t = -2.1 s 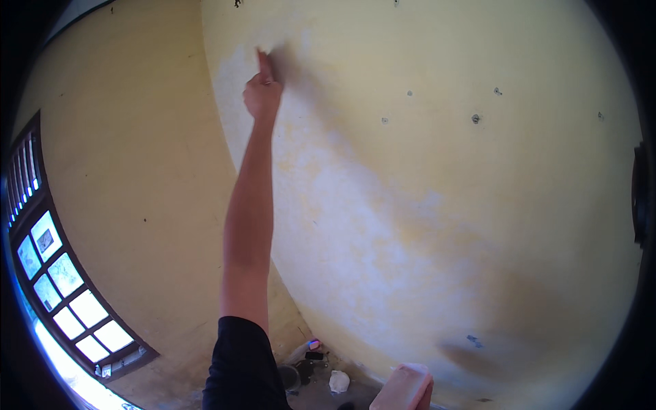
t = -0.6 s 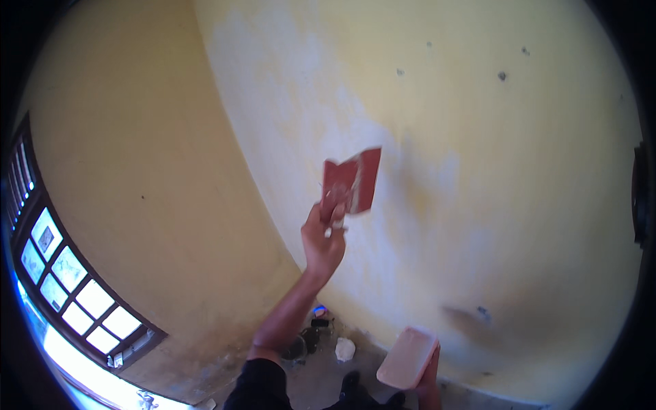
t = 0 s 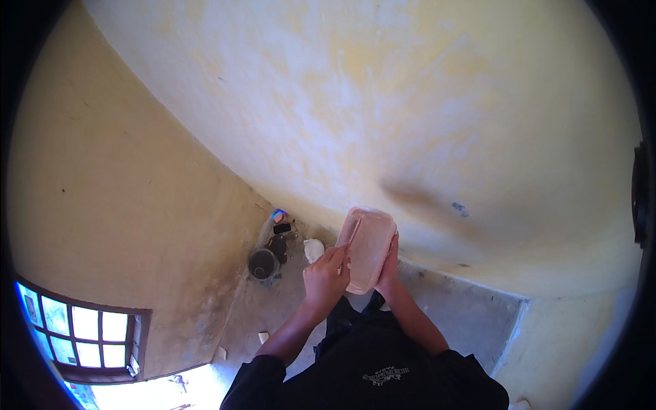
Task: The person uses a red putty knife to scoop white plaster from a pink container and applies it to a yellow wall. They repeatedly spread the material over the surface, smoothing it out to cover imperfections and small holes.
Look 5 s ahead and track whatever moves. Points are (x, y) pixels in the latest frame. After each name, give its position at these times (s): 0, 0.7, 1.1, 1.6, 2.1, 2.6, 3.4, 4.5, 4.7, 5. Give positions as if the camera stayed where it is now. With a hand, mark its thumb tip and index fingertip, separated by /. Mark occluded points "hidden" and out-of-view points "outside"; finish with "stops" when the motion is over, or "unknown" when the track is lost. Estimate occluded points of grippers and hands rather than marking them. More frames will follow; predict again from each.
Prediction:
red putty knife: (352, 235) (353, 239) (360, 232) (365, 236) (360, 245) (350, 242) outside hidden hidden outside
pink plaster container: (366, 249) (370, 250) (369, 251) (372, 248) (381, 248) (378, 241) (365, 258) (372, 289) (390, 287) (395, 291)
left hand: (345, 258)/(346, 247) (350, 262)/(349, 257) (356, 257)/(357, 248) (356, 264)/(358, 256) (349, 258)/(348, 248) (334, 239)/(338, 238) outside unknown
right hand: (397, 235)/(370, 226) (398, 240)/(373, 229) (399, 240)/(373, 229) (404, 238)/(378, 226) (407, 236)/(380, 224) (409, 225)/(381, 215) (404, 245)/(383, 229) (411, 291)/(394, 263) (426, 287)/(407, 264) (433, 288)/(414, 264)

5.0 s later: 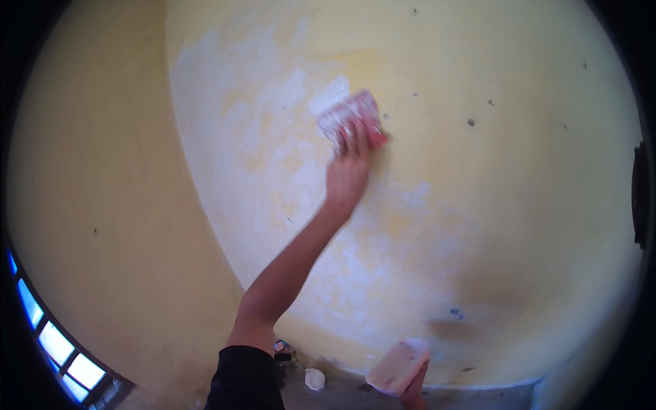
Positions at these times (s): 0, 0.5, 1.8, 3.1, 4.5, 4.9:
red putty knife: (353, 119) (296, 89) (410, 160) (414, 171) (401, 221) (294, 141)
pink plaster container: (399, 367) (393, 365) (387, 376) (393, 374) (386, 381) (388, 383)
left hand: (350, 158)/(356, 123) (302, 122)/(304, 107) (405, 202)/(403, 162) (392, 211)/(402, 179) (385, 239)/(396, 216) (304, 167)/(306, 139)
right hand: (431, 357)/(412, 343) (425, 350)/(407, 348) (418, 363)/(399, 354) (423, 360)/(406, 354) (418, 368)/(396, 358) (420, 371)/(401, 362)

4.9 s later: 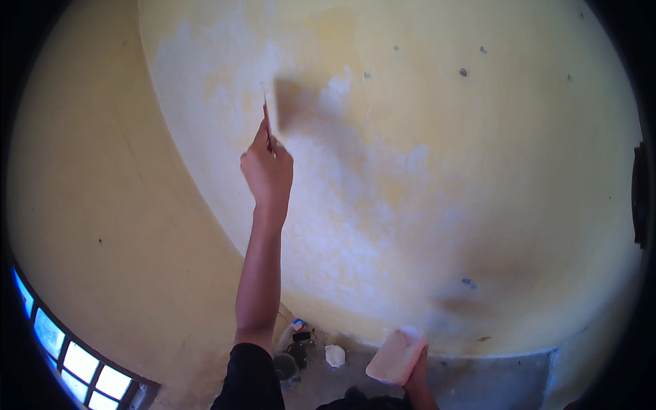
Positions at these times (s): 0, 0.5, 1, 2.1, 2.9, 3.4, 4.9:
red putty knife: (268, 121) (399, 140) (392, 201) (393, 200) (424, 168) (370, 188) (397, 140)
pink plaster container: (397, 356) (402, 354) (405, 354) (403, 354) (411, 353) stops
left hand: (281, 146)/(279, 117) (378, 183)/(389, 141) (365, 232)/(372, 203) (382, 229)/(391, 202) (402, 211)/(409, 174) (360, 227)/(357, 199) (403, 187)/(400, 156)
right hand: (427, 341)/(407, 334) (432, 339)/(413, 331) (436, 340)/(415, 332) (431, 339)/(415, 334) (443, 339)/(422, 331) stops

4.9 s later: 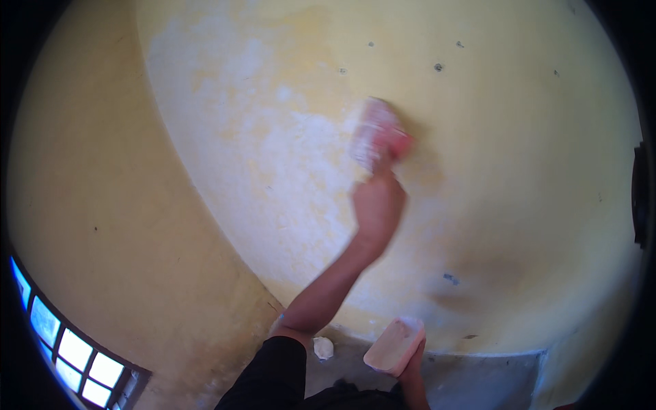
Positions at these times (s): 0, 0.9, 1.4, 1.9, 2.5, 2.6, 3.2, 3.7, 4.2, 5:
red putty knife: (379, 134) (315, 187) (303, 144) (398, 137) (324, 176) (306, 149) (351, 140) (303, 175) (412, 179) (355, 140)
pink plaster container: (395, 346) (422, 348) (425, 347) (427, 347) (423, 348) (422, 350) (420, 354) (428, 358) (423, 359) (411, 356)
left hand: (384, 180)/(382, 150) (316, 217)/(315, 216) (325, 168)/(311, 152) (385, 189)/(382, 154) (337, 206)/(328, 188) (323, 179)/(312, 158) (359, 186)/(356, 153) (315, 203)/(307, 186) (389, 213)/(395, 185) (368, 187)/(358, 151)
right hand: (424, 331)/(407, 324) (450, 333)/(433, 324) (453, 332)/(435, 325) (454, 332)/(437, 323) (451, 337)/(435, 327) (451, 336)/(434, 328) (449, 339)/(432, 331) (456, 345)/(439, 336) (450, 343)/(437, 337) (436, 343)/(424, 334)

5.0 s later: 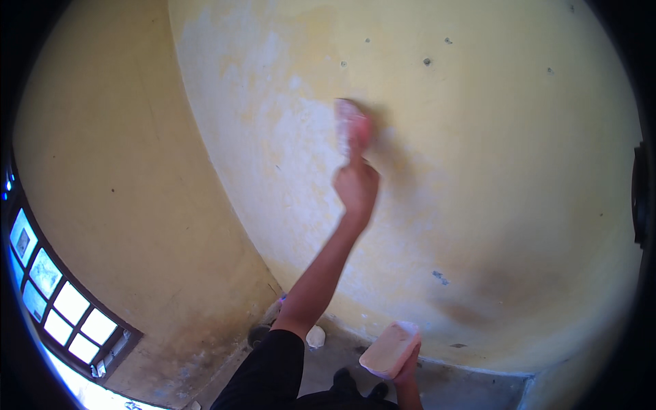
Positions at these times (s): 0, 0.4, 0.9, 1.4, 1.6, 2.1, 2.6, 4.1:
red putty knife: (353, 127) (368, 134) (346, 194) (426, 197) (395, 260) (385, 319) (393, 328) (406, 323)
pink plaster container: (391, 350) (389, 346) (395, 349) (402, 343) (407, 335) (394, 337) (397, 340) (401, 342)
left hand: (362, 173)/(354, 138) (366, 184)/(368, 151) (347, 215)/(348, 195) (405, 232)/(413, 203) (383, 275)/(387, 265) (376, 339)/(379, 331) (387, 343)/(390, 335) (396, 337)/(401, 330)
right hand: (416, 341)/(406, 330) (417, 336)/(403, 326) (425, 339)/(410, 328) (436, 336)/(420, 323) (440, 329)/(425, 315) (424, 330)/(403, 320) (427, 336)/(406, 322) (430, 329)/(408, 318)

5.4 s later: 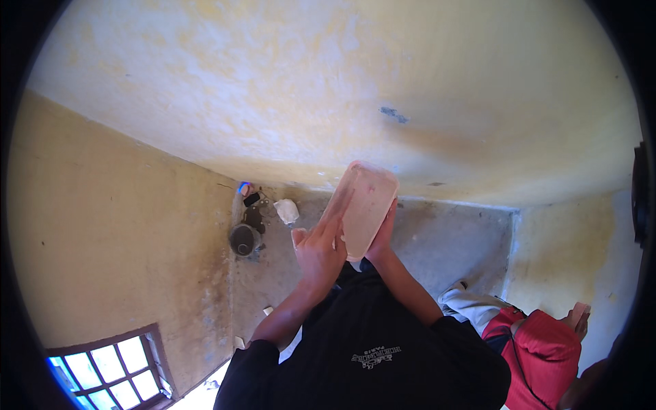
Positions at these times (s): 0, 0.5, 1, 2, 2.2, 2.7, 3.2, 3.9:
red putty knife: (342, 205) (347, 208) (359, 215) (366, 206) (380, 216) (359, 208) (370, 220) (366, 212)
left hand: (337, 232)/(340, 220) (338, 230)/(341, 217) (350, 238)/(352, 228) (358, 227)/(358, 221) (367, 231)/(368, 225) (354, 231)/(354, 225) (355, 237)/(355, 231) (355, 235)/(355, 232)

